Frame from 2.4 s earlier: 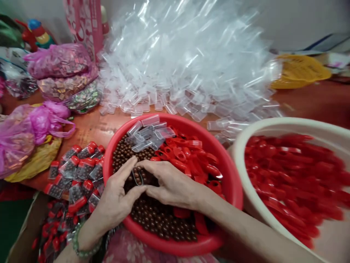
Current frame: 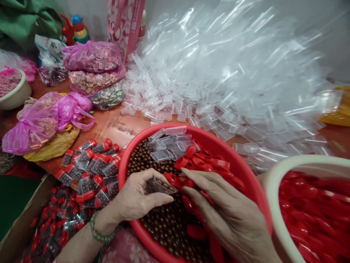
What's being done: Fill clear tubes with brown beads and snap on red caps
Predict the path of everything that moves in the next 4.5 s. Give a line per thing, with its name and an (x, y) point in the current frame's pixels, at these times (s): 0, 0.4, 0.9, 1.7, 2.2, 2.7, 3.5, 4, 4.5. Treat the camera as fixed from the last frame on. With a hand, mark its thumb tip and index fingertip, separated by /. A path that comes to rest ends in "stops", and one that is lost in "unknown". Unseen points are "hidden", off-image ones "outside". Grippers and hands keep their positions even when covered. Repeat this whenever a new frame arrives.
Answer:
clear plastic tube: (160, 187) (163, 192) (162, 193) (164, 189) (165, 192) (159, 186) (163, 190) (164, 188) (164, 186)
red cap: (175, 180) (174, 185) (174, 185) (184, 187) (181, 189) (178, 186) (173, 180) (176, 181) (187, 176)
left hand: (181, 203)/(170, 190) (179, 207)/(170, 195) (182, 199)/(174, 195) (172, 198)/(175, 193) (172, 199)/(177, 198) (178, 195)/(172, 189) (173, 204)/(175, 192) (171, 202)/(175, 193) (173, 200)/(175, 192)
right hand: (189, 186)/(179, 172) (178, 190)/(161, 173) (179, 189)/(169, 183) (195, 200)/(179, 185) (196, 202)/(180, 190) unknown

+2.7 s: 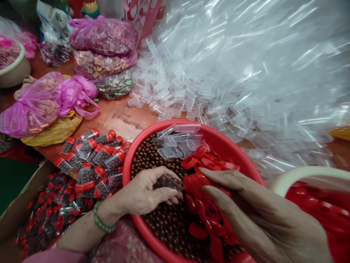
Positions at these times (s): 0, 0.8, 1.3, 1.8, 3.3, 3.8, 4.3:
clear plastic tube: (168, 183) (170, 187) (171, 186) (172, 183) (171, 196) (166, 197) (132, 227)
red cap: (191, 185) (186, 179) (190, 180) (202, 176) (178, 179) (169, 182) (137, 214)
left hand: (190, 195)/(182, 188) (180, 203)/(184, 190) (179, 201)/(184, 192) (181, 199)/(184, 190) (160, 155)/(191, 193) (166, 161)/(194, 192) (135, 206)/(142, 212)

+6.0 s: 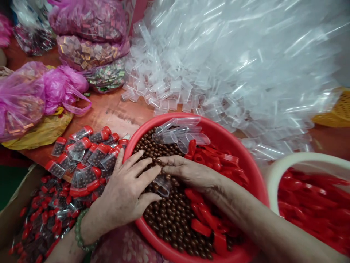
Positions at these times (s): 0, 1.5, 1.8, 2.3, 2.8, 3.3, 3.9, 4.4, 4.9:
clear plastic tube: (161, 186) (166, 180) (167, 178) (170, 180) (168, 183) (166, 184) (168, 184) (175, 191) (170, 190)
red cap: hidden (209, 183) (194, 189) (204, 184) (184, 171) (180, 172) (185, 175) (179, 176) (177, 179)
left hand: (157, 193)/(160, 170) (190, 188)/(175, 180) (193, 183)/(173, 179) (197, 187)/(177, 181) (185, 192)/(181, 186) (184, 191)/(181, 185) (187, 195)/(184, 186) (182, 201)/(184, 193) (181, 200)/(176, 193)
right hand: (155, 170)/(160, 175) (220, 181)/(217, 174) (200, 195)/(189, 183) (200, 187)/(200, 182) (185, 176)/(184, 175) (184, 178)/(183, 176) (185, 179)/(192, 177) (180, 183)/(186, 182) (175, 186)/(178, 184)

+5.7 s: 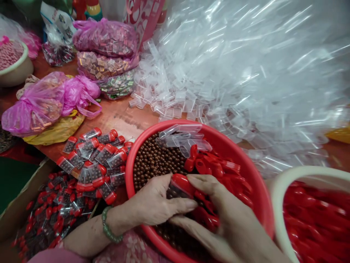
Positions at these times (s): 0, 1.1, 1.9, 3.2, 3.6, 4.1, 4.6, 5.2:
clear plastic tube: (177, 194) (178, 192) (110, 184) hidden hidden hidden hidden hidden
red cap: (183, 184) (184, 182) (114, 175) hidden hidden hidden hidden hidden
clear plastic tube: hidden hidden hidden (165, 182) (171, 183) (164, 187) (167, 180) (178, 180)
red cap: hidden hidden hidden hidden hidden hidden (196, 167) (223, 170)
left hand: (217, 215)/(195, 202) (221, 213)/(195, 200) (125, 179)/(120, 177) (155, 177)/(157, 162) (168, 182)/(181, 177) (163, 189)/(174, 185) (174, 185)/(178, 184) (198, 196)/(193, 189)
right hand: (177, 205)/(182, 184) (171, 200)/(180, 175) (185, 184)/(178, 169) (157, 169)/(165, 175) (159, 168)/(160, 178) (195, 172)/(185, 177) (191, 171)/(188, 176) (218, 182)/(199, 179)

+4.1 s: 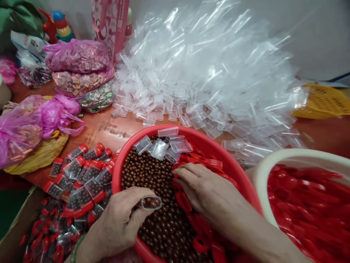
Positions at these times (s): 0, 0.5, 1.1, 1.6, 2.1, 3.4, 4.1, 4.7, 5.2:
clear plastic tube: (149, 204) (150, 196) (159, 197) (171, 207) (155, 193) (157, 197) (150, 199) (150, 199) (155, 241)
red cap: hidden (180, 175) (196, 180) (208, 208) (177, 195) (177, 191) (157, 191) (154, 187) (155, 226)
left hand: (148, 207)/(159, 200) (157, 202)/(162, 199) (178, 212)/(174, 204) (197, 231)/(182, 219) (183, 202)/(165, 193) (188, 215)/(169, 201) (181, 213)/(167, 204) (168, 204)/(164, 208) (153, 219)/(157, 219)
right hand: (180, 179)/(173, 185) (175, 180)/(174, 184) (192, 195)/(179, 191) (185, 219)/(173, 205) (180, 198)/(174, 206) (183, 194)/(165, 177) (163, 198)/(158, 187) (152, 202)/(149, 178) (156, 226)/(142, 222)

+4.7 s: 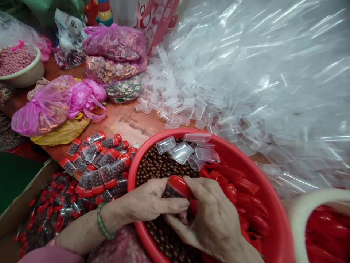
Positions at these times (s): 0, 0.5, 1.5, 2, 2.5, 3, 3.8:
clear plastic tube: (174, 196) (172, 236) hidden hidden hidden hidden hidden
red cap: (180, 186) (174, 222) hidden hidden hidden hidden hidden
clear plastic tube: hidden hidden hidden (173, 182) (174, 169) (170, 184) (178, 205)
left hand: (202, 205)/(186, 209) (174, 215)/(175, 217) (162, 184)/(163, 168) (157, 187)/(167, 176) (151, 185)/(165, 181) (152, 196)/(164, 185) (170, 203)/(188, 192)
right hand: (170, 200)/(180, 175) (174, 223)/(163, 214) unknown

